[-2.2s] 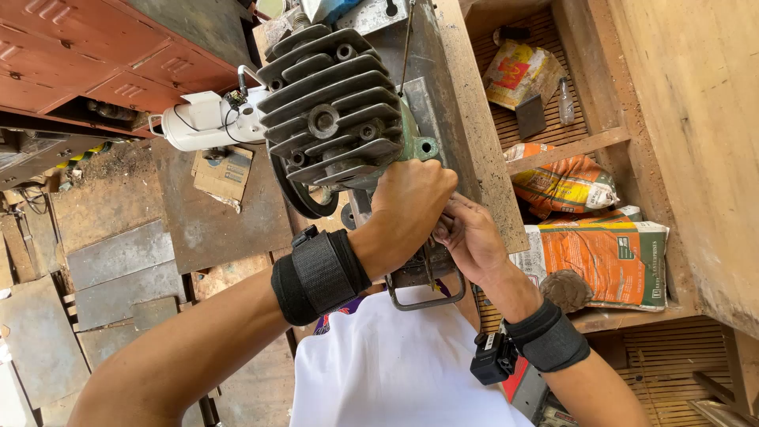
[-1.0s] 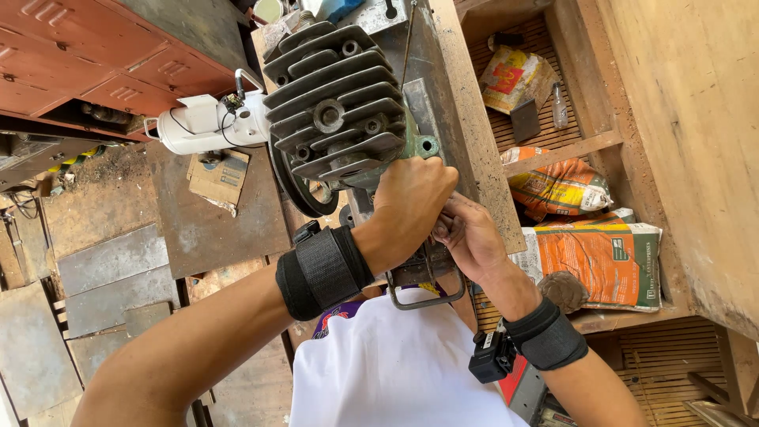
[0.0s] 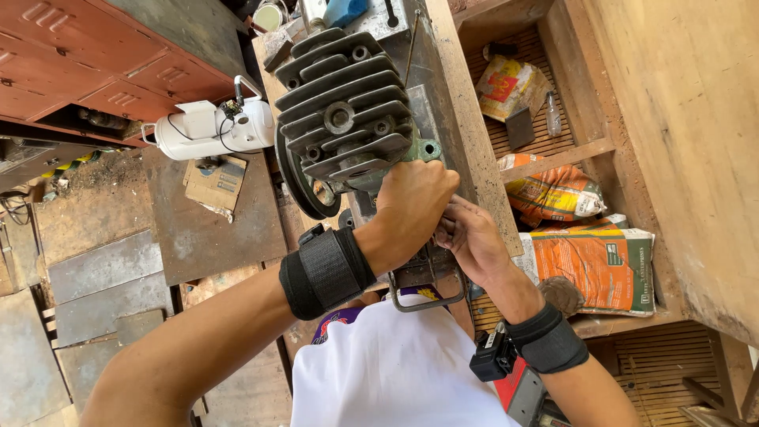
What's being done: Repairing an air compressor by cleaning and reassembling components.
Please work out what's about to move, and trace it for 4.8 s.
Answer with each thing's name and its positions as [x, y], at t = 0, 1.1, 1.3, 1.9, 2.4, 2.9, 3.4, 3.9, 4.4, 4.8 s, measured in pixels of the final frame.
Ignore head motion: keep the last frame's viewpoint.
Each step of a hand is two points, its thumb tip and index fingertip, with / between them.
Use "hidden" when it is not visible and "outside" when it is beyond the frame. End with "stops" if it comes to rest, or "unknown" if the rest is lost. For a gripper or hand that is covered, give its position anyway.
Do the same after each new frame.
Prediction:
small metal bolt: hidden [476, 269] [411, 278] [337, 231] [313, 193] [288, 153] [261, 109] [115, 62] [90, 54] [120, 22]
left hand: [429, 200]/[430, 199] [135, 284]/[147, 264] [128, 295]/[140, 280] [149, 294]/[161, 283] [162, 218]/[173, 211] [162, 143]/[173, 138] [181, 95]/[190, 81] [98, 67]/[90, 49] [78, 58]/[80, 34] [114, 30]/[127, 20]
right hand: [449, 201]/[434, 200] [488, 276]/[481, 267] [406, 279]/[409, 268] [332, 237]/[337, 232] [334, 169]/[341, 166] [333, 157]/[343, 157] [264, 103]/[269, 94] [131, 73]/[138, 54] [101, 73]/[107, 62] [213, 4]/outside

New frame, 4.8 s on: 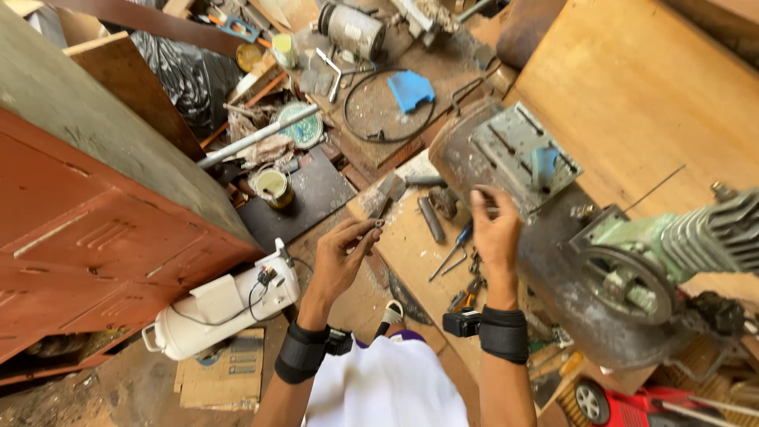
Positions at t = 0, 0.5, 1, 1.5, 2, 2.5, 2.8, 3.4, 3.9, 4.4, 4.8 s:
blue and grey block: [544, 166] [544, 156] [414, 166] [317, 178] [336, 165] [345, 171] [342, 163] [346, 157] [295, 165] [338, 157] [329, 144]
small metal bolt: [377, 225] [395, 183] [390, 177] [352, 171] [313, 165] [315, 160] [322, 168] [314, 172] [313, 172] [313, 172] [321, 174]
left hand: [377, 234]/[378, 222] [391, 195]/[389, 186] [386, 187]/[383, 181] [326, 187]/[323, 181] [312, 177]/[309, 170] [312, 175]/[306, 164] [322, 181]/[314, 169] [313, 181]/[301, 164] [314, 182]/[300, 174] [311, 181]/[294, 178] [316, 182]/[311, 167]
right hand: [476, 194]/[478, 188] [536, 166]/[554, 158] [413, 178]/[428, 157] [322, 193]/[327, 171] [337, 177]/[355, 156] [342, 178]/[349, 158] [338, 166]/[354, 146] [342, 169]/[359, 144] [314, 183]/[311, 161] [338, 177]/[362, 161] [332, 167]/[351, 154]

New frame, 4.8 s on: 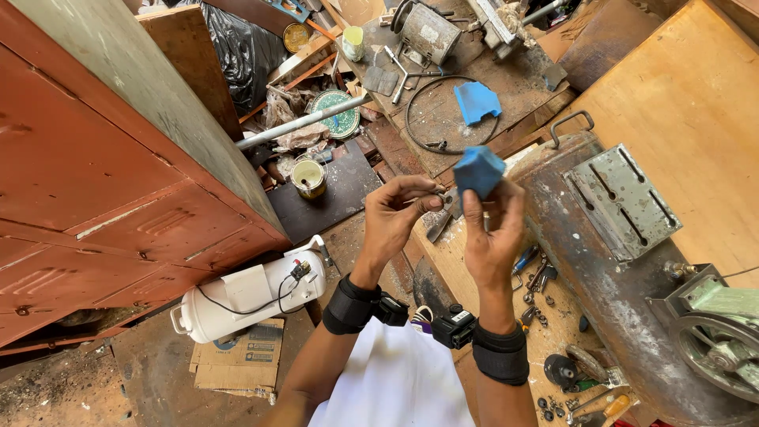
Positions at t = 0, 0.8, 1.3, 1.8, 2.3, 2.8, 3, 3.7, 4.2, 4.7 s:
blue and grey block: [478, 172] [481, 175] [479, 206] [477, 254] [485, 261] hidden hidden hidden hidden hidden
small metal bolt: [441, 195] [441, 190] [439, 174] [454, 180] [468, 205] [486, 215] [470, 220] [463, 213] [466, 214] [479, 209]
left hand: [434, 201]/[431, 185] [434, 194]/[408, 194] [434, 181]/[418, 179] [447, 194]/[446, 185] [467, 211]/[466, 203] [473, 224]/[473, 216] [459, 221]/[463, 215] [455, 215]/[458, 206] [457, 214]/[462, 206] [468, 213]/[471, 203]
right hand: [470, 194]/[488, 182] [471, 197]/[485, 184] [468, 227]/[479, 207] [464, 266]/[481, 258] [473, 273]/[493, 263] [509, 213]/[499, 217] [483, 214]/[473, 226] [471, 216]/[463, 222] [487, 212]/[468, 230] [498, 224]/[497, 215]

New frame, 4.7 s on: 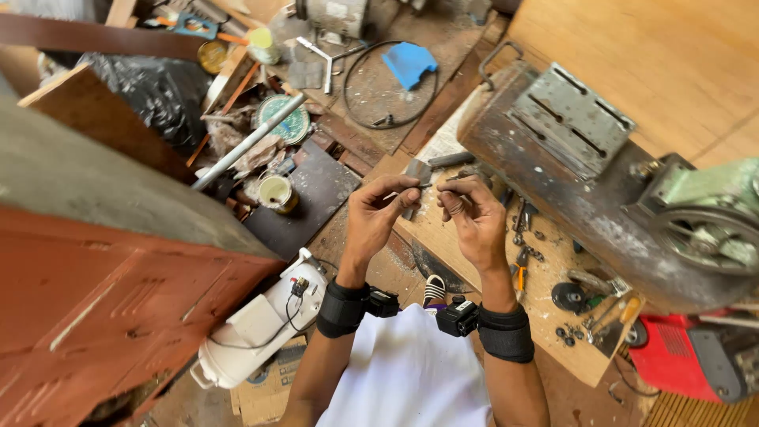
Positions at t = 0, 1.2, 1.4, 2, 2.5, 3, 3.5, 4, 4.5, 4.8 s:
small metal bolt: [423, 186] [640, 185] hidden hidden hidden hidden [574, 221] [574, 216] hidden hidden
left hand: [414, 195]/[414, 182] [636, 186]/[635, 183] [654, 184]/[653, 182] [668, 193]/[657, 189] [654, 198]/[641, 196] [650, 197]/[633, 196] [576, 214]/[560, 225] [574, 213]/[569, 223] [604, 205]/[599, 212] [615, 209]/[607, 216]
right hand: [445, 196]/[442, 187] [581, 235]/[583, 228] [570, 241]/[569, 236] [554, 249]/[545, 246] [556, 249]/[548, 247] [552, 251]/[542, 249] [580, 227]/[582, 219] [582, 218]/[591, 209] [625, 203]/[639, 197] [606, 217]/[656, 209]

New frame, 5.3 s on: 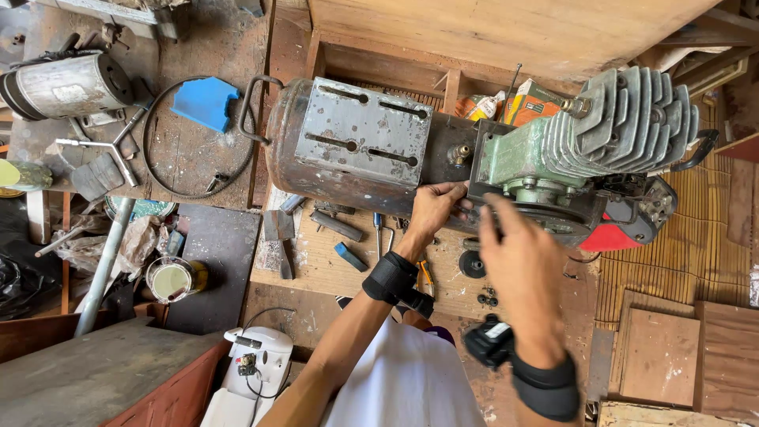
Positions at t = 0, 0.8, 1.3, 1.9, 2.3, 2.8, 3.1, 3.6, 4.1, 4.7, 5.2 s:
left hand: [464, 184]/[472, 187] [460, 185]/[459, 185] [466, 178]/[466, 179] [467, 184]/[466, 171] [469, 185]/[471, 172] [470, 186]/[470, 173] [469, 184]/[468, 172] [468, 181]/[465, 171] [468, 179]/[467, 167] [474, 173]/[467, 173] [476, 173]/[464, 175]
right hand: [484, 212]/[490, 198] [491, 183]/[500, 177] [490, 179]/[501, 166] [489, 176]/[492, 165] [488, 176]/[489, 163] [488, 179]/[489, 163] [485, 183]/[490, 161] [487, 172]/[496, 161] [544, 188]/[556, 170] [551, 184]/[559, 169] [552, 196]/[559, 177]

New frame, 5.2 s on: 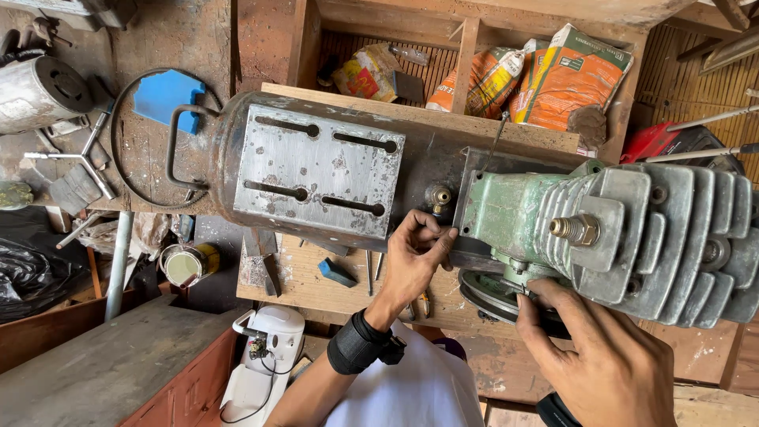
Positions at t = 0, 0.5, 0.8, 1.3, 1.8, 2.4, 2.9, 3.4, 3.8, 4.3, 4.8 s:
right hand: [531, 309]/[542, 285] [529, 301]/[539, 281] [529, 302]/[540, 282] [529, 298]/[537, 277] [529, 295]/[535, 277] [526, 296]/[533, 275] [522, 294]/[534, 278] [490, 268]/[503, 246] [466, 251]/[482, 243] [487, 239]/[493, 235] [482, 239]/[488, 231]

